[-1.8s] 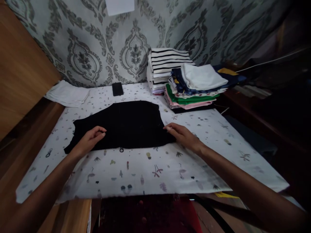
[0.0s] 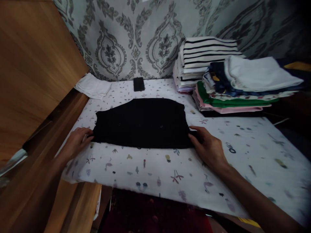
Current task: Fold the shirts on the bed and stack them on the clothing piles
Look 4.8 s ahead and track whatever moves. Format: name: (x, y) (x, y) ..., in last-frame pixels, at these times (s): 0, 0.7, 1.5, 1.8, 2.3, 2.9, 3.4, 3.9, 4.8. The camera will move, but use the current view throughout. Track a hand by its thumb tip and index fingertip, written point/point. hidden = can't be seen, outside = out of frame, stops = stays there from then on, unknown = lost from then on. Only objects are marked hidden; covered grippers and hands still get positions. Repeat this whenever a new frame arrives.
black sleeveless shirt: (143, 124) (142, 123) (144, 127) (144, 125) (144, 128) (141, 128) (142, 129) (141, 129) (138, 129)
left hand: (96, 136)/(94, 135) (127, 136)/(131, 126) (138, 99)/(139, 97) (135, 97)/(136, 96) (136, 117)/(137, 116) (110, 114)/(110, 107) (133, 120)/(136, 115) (129, 113)/(132, 113) (120, 112)/(124, 112)
right hand: (189, 133)/(189, 127) (185, 135)/(179, 126) (172, 101)/(171, 99) (177, 99)/(174, 95) (180, 115)/(176, 115) (165, 118)/(161, 110) (184, 118)/(184, 106) (187, 116)/(184, 106) (178, 118)/(174, 110)

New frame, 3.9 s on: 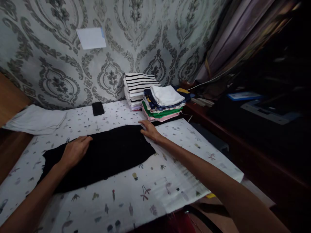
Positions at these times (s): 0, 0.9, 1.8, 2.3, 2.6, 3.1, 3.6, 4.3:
black sleeveless shirt: (104, 155) (101, 156) (107, 152) (108, 153) (108, 152) (117, 146) stops
left hand: (88, 142)/(92, 141) (77, 144)/(83, 143) (82, 155)/(87, 149) (51, 150)/(44, 155) (49, 149)/(46, 150) (104, 132)/(100, 130) (96, 141)/(98, 133) (90, 138)/(89, 131)
right hand: (141, 130)/(137, 123) (134, 134)/(130, 128) (137, 139)/(134, 134) (31, 201)/(32, 196) (36, 189)/(31, 189) (108, 163)/(105, 164) (110, 159)/(107, 148) (90, 155)/(95, 141)

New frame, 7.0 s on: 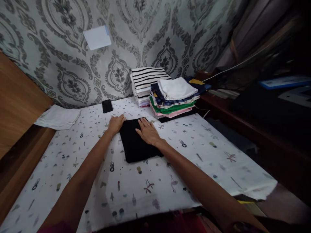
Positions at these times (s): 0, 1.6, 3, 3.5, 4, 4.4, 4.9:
black sleeveless shirt: (139, 140) (140, 143) (152, 72) (150, 76) (149, 75) stops
white T-shirt: (58, 118) (58, 118) (58, 118) (58, 118) (58, 118) (55, 118) (115, 150)
right hand: (136, 129)/(138, 121) (133, 128)/(134, 123) (165, 66)/(164, 65) (141, 72)/(144, 68) unknown

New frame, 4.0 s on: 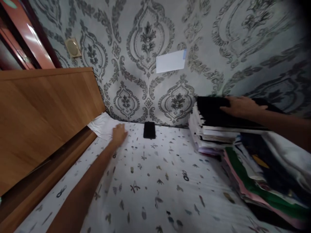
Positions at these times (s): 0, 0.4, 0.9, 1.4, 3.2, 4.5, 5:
white T-shirt: (104, 126) (100, 126) outside outside outside outside (138, 227)
left hand: (128, 132)/(128, 127) (110, 128)/(113, 128) (126, 210)/(132, 188) outside (75, 185)/(82, 174) (99, 193)/(104, 184) unknown

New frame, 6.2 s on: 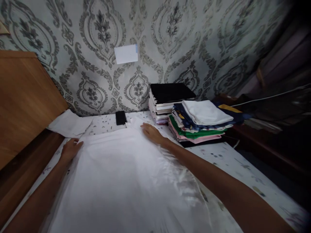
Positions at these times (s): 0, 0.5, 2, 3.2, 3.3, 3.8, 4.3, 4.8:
white T-shirt: (124, 180) (125, 182) (120, 198) (121, 186) (119, 182) (128, 186) (132, 187) (128, 189)
left hand: (81, 142)/(79, 143) (73, 145)/(74, 146) unknown
right hand: (144, 130)/(140, 126) (155, 136)/(153, 131) outside outside (217, 214)/(207, 201) (201, 175)/(197, 177) (204, 195)/(196, 183) (172, 206)/(164, 197)

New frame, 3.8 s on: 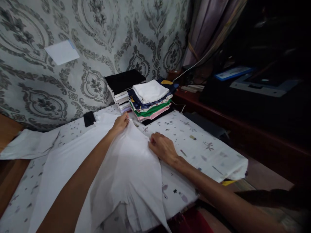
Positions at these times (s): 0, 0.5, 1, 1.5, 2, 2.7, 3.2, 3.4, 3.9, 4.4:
white T-shirt: (100, 176) (98, 175) (94, 178) (94, 178) (94, 170) (75, 185) (85, 190) (84, 188) (88, 184) (86, 184)
left hand: (128, 120)/(130, 119) (127, 154)/(127, 141) (113, 188)/(118, 168) (67, 163)/(64, 157) (57, 150)/(62, 146) (42, 172)/(47, 172) unknown
right hand: (152, 143)/(151, 145) (153, 156)/(150, 150) (127, 174)/(123, 171) (113, 133)/(112, 130) (103, 117)/(106, 115) (116, 125)/(119, 123) (129, 145)/(129, 145) (129, 125)/(129, 126) (129, 121)/(129, 120) (130, 118)/(131, 119)

